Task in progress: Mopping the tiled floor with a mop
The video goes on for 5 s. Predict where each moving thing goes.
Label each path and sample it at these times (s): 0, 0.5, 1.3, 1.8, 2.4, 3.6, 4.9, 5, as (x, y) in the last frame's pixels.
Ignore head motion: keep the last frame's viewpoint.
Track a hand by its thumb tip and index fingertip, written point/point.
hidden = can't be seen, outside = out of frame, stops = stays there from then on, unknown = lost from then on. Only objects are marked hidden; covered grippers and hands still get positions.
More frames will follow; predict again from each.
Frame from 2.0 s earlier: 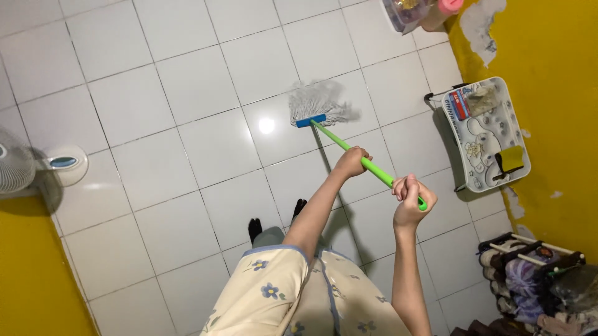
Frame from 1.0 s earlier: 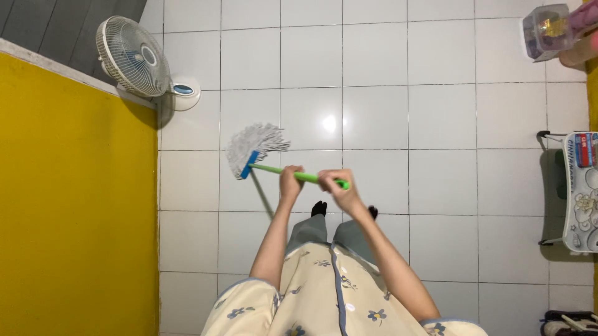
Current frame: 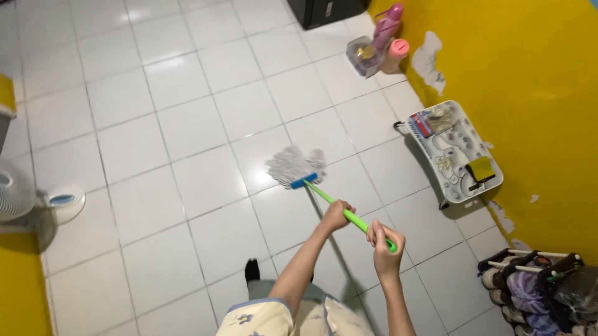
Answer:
string mop with green handle: (326, 197) (327, 207) (165, 310) (180, 333) (349, 273) outside outside outside
left hand: (355, 210)/(349, 217) (356, 216)/(349, 221) (213, 281)/(216, 277) (224, 301)/(228, 309) (376, 278)/(371, 284) (280, 317)/(281, 323) outside outside
right hand: (376, 221)/(376, 246) (374, 228)/(378, 252) (197, 302)/(203, 318) (231, 327)/outside outside outside outside outside

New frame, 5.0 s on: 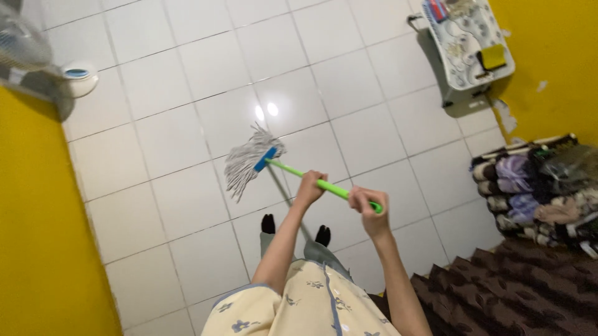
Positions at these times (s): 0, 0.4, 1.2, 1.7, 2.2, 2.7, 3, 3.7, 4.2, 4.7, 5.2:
string mop with green handle: (292, 171) (381, 178) (264, 241) (219, 282) (324, 265) (366, 273) (308, 283) (202, 313) (262, 300) (353, 320) outside
left hand: (327, 177)/(324, 186) (406, 197)/(398, 204) (304, 228)/(306, 227) (255, 258)/(257, 268) (355, 266)/(354, 270) (395, 277)/(389, 279) (346, 281)/(342, 278) (242, 291)/(237, 300) (295, 293)/(284, 300) (354, 331)/(350, 329) outside
right hand: (355, 190)/(357, 213) (447, 217)/(441, 248) (318, 239)/(329, 262) (260, 288)/(273, 310) (398, 324)/outside outside outside outside outside outside outside

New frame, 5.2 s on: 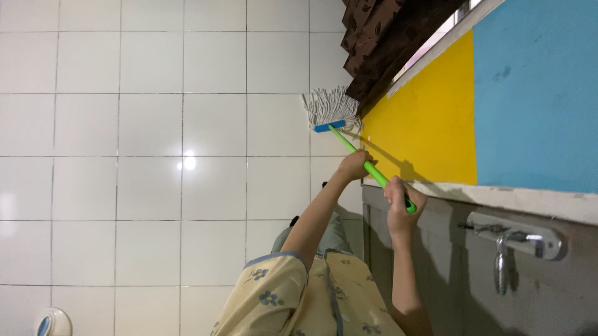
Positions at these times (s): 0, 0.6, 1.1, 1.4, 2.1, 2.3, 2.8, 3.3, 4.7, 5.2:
string mop with green handle: (349, 146) (241, 189) (272, 180) (340, 171) (300, 209) (252, 224) (183, 264) (287, 250) (199, 322) outside
left hand: (377, 163)/(371, 166) (276, 184)/(275, 190) (306, 184)/(305, 189) (365, 190)/(364, 192) (337, 213)/(334, 214) (296, 214)/(293, 217) (223, 244)/(224, 250) (319, 246)/(319, 248) (247, 287)/(248, 289) (219, 315)/(219, 320)
right hand: (396, 177)/(392, 207) (287, 206)/(294, 225) (331, 216)/(337, 238) (399, 233)/(396, 256) (364, 251)/(365, 278) (305, 253)/(312, 279) (211, 299)/(221, 318) (339, 323)/outside outside outside

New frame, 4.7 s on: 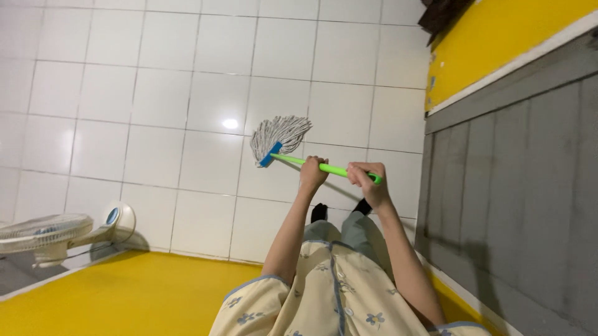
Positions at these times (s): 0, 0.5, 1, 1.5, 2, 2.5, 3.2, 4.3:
string mop with green handle: (294, 161) (263, 187) (378, 172) (447, 213) (362, 196) (272, 193) (265, 160) (242, 107)
left hand: (327, 161)/(326, 167) (296, 187)/(295, 193) (403, 189)/(402, 192) (463, 241)/(464, 239) (394, 203)/(393, 204) (310, 183)/(310, 191) (300, 143)/(301, 155) (263, 86)/(272, 100)
right hand: (350, 167)/(359, 187) (315, 204)/(327, 221) (466, 226)/(459, 249) (559, 278)/(536, 303) (444, 222)/(440, 251) (312, 204)/(322, 226) (299, 128)/(316, 148) (237, 20)/(257, 34)

